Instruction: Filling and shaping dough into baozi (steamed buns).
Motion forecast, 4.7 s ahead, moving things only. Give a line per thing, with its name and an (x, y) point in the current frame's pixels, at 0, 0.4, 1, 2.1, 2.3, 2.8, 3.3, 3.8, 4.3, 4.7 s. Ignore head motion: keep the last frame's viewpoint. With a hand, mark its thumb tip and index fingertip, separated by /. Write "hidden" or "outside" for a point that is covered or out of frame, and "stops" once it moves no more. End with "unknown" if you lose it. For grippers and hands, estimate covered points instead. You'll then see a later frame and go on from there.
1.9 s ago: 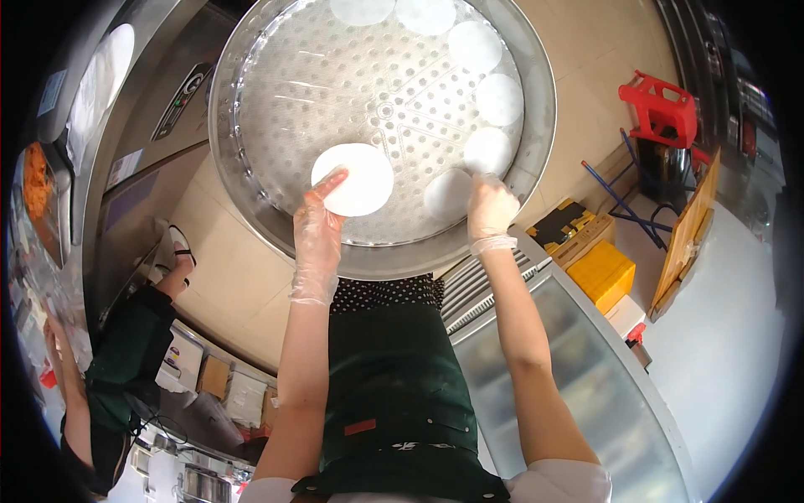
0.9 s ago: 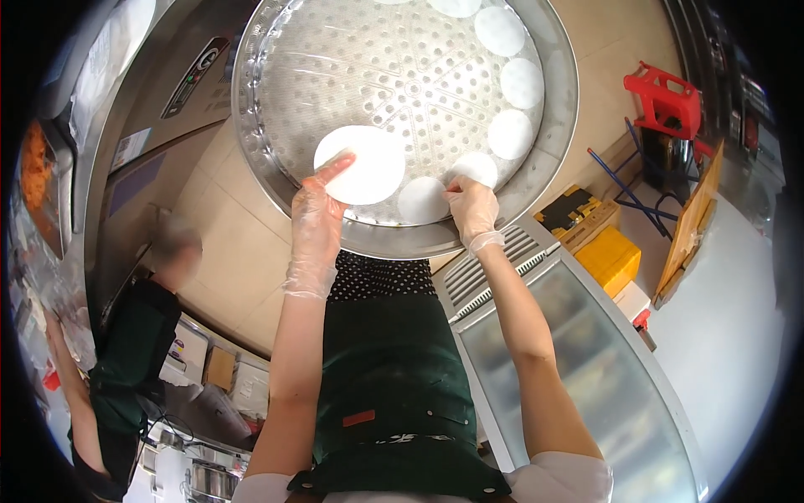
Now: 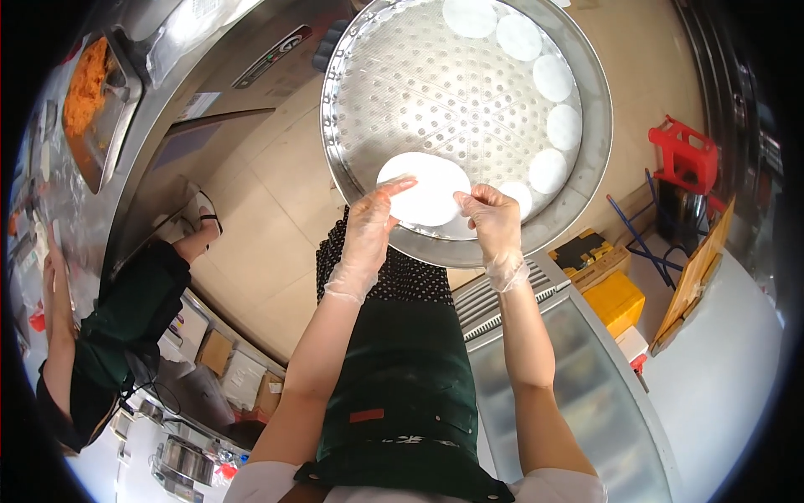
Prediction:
stack of round white paper liners: (420, 189) (349, 169) (345, 179) (301, 180) (300, 180) (314, 176) (312, 163) (303, 156) (319, 145) (316, 143)
round white paper liner: (433, 191) (426, 199) (415, 202) stops
round white paper liner: hidden hidden hidden hidden hidden hidden (366, 130) (374, 107) (369, 100) (369, 100)
round white paper liner: hidden hidden hidden hidden hidden hidden hidden hidden (363, 123) (404, 50)
left hand: (381, 189)/(410, 186) (298, 192)/(343, 171) (286, 204)/(335, 177) (247, 210)/(297, 178) (247, 210)/(296, 179) (259, 204)/(310, 175) (259, 188)/(303, 163) (239, 186)/(291, 157) (259, 173)/(311, 147) (254, 171)/(308, 146)
right hand: (457, 196)/(457, 201) (444, 191)/(450, 191) (437, 193)/(440, 189) (403, 156)/(407, 156) (403, 158)/(408, 156) (375, 161)/(380, 157) (393, 130)/(395, 132) (399, 108)/(411, 104) (394, 121)/(398, 125) (426, 51)/(433, 59)

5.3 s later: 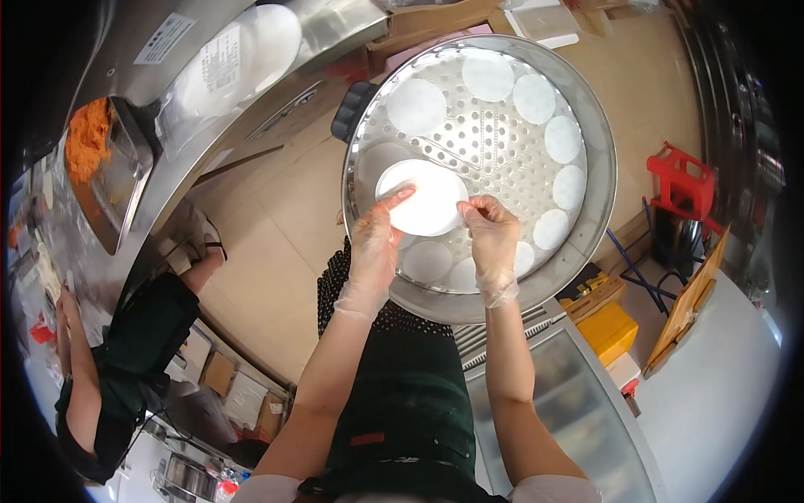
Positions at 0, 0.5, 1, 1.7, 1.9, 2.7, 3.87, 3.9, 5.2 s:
stack of round white paper liners: (418, 197) (419, 194) (426, 212) (416, 212) (418, 212) (423, 212) (462, 200) (459, 198) (424, 218)
round white paper liner: (433, 199) (469, 139) stops
round white paper liner: hidden hidden hidden hidden hidden hidden (491, 210) (493, 208) (517, 180)
left hand: (375, 200)/(409, 190) (372, 199)/(408, 189) (376, 225)/(413, 208) (367, 225)/(407, 208) unknown
right hand: (460, 207)/(460, 207) (492, 152)/(496, 151) (484, 86)/(510, 66) (517, 90)/(517, 89) (511, 93)/(510, 88) (511, 77)/(513, 67) (496, 209)/(493, 214) (501, 206)/(497, 212) (522, 202)/(520, 203)

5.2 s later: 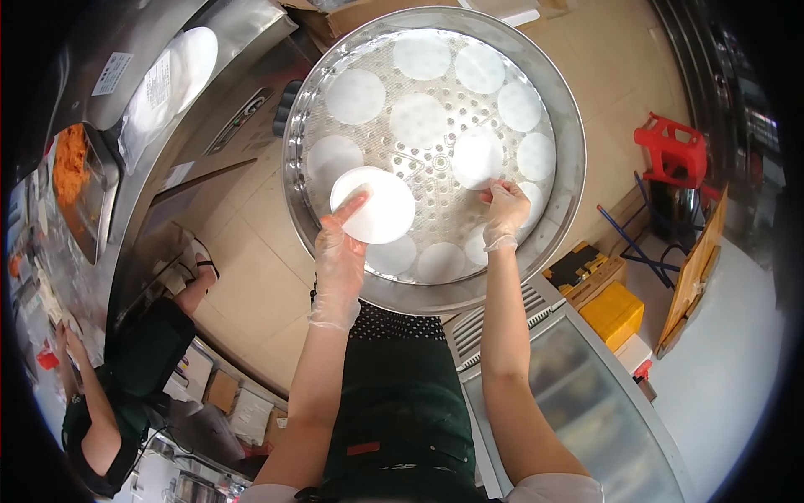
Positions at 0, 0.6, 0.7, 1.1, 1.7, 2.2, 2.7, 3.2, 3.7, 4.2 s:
stack of round white paper liners: (373, 204) (333, 217) (336, 217) (371, 217) (380, 211) (387, 221) (384, 226) (341, 236) (345, 20) hidden
round white paper liner: hidden hidden hidden (378, 220) (462, 204) (459, 201) (459, 201) (459, 201) hidden hidden
left hand: (320, 221)/(364, 198) (269, 246)/(325, 210) (274, 244)/(328, 210) (323, 229)/(366, 211) (335, 217)/(370, 204) (337, 230)/(376, 212) (331, 241)/(376, 219) (281, 303)/(330, 264) (184, 364)/(204, 333) (142, 346)/(161, 310)
right hand: (493, 182)/(492, 184) (425, 193)/(424, 196) (427, 194)/(426, 197) (406, 223)/(407, 222) (474, 213)/(474, 216) (503, 188)/(495, 182) (447, 213)/(440, 205) (366, 235)/(367, 215) (345, 12)/(358, 11) (351, 25)/(368, 20)

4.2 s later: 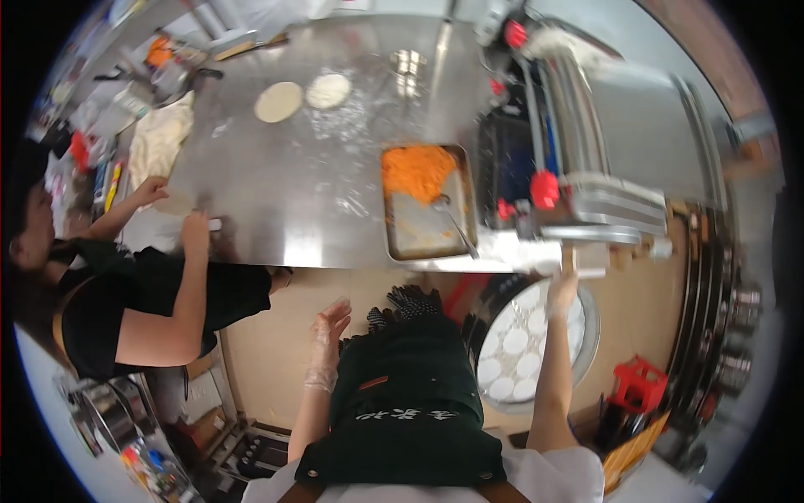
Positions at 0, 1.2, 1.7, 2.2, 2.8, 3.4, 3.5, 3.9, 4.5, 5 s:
flat round dough wrapper: (279, 102) (292, 105) (260, 118) (291, 150) (343, 199) (370, 205) (367, 205) (366, 206) (370, 207) (364, 199)
metal spoon: (455, 223) (455, 223) (455, 223) (455, 223) (458, 221) (461, 171) (450, 173) (445, 180) (443, 201) (427, 192)
left hand: (318, 314)/(342, 303) (280, 216)/(287, 208) (255, 147)/(272, 135) (287, 133)/(306, 118) (324, 179)/(353, 169) (357, 185)/(381, 179) (356, 185)/(379, 180) (356, 187)/(381, 181) (362, 189)/(383, 183) (357, 180)/(379, 175)
right hand: (561, 273)/(565, 273) (308, 91)/(313, 86) (273, 138)/(269, 130) (339, 157)/(338, 158) (471, 243)/(472, 237) (467, 198)/(462, 176) (466, 204)/(458, 182) (462, 211)/(455, 189) (441, 219)/(441, 201) (431, 205)/(425, 196)

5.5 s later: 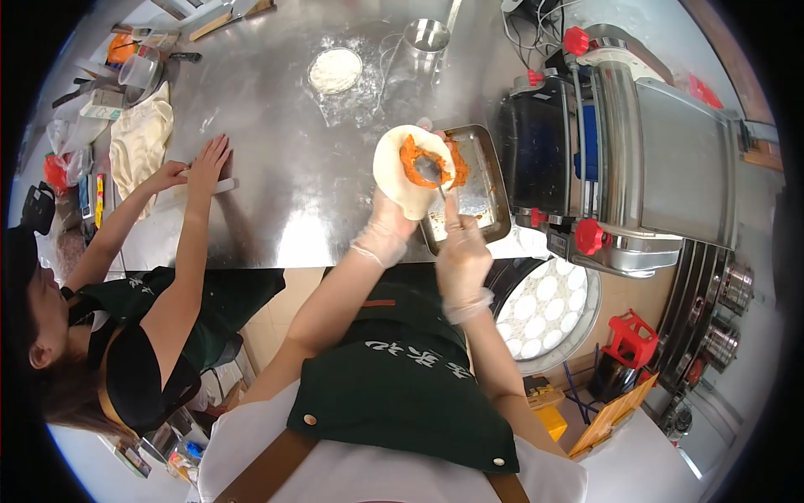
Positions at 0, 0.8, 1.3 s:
flat round dough wrapper: (412, 170) (407, 180) (419, 185)
metal spoon: (435, 177) (436, 199) (436, 198)
left hand: (400, 143)/(419, 130) (411, 145)/(433, 146) (423, 164)/(442, 156)
right hand: (455, 231)/(453, 195) (474, 247)/(459, 213) (477, 246)/(460, 216)

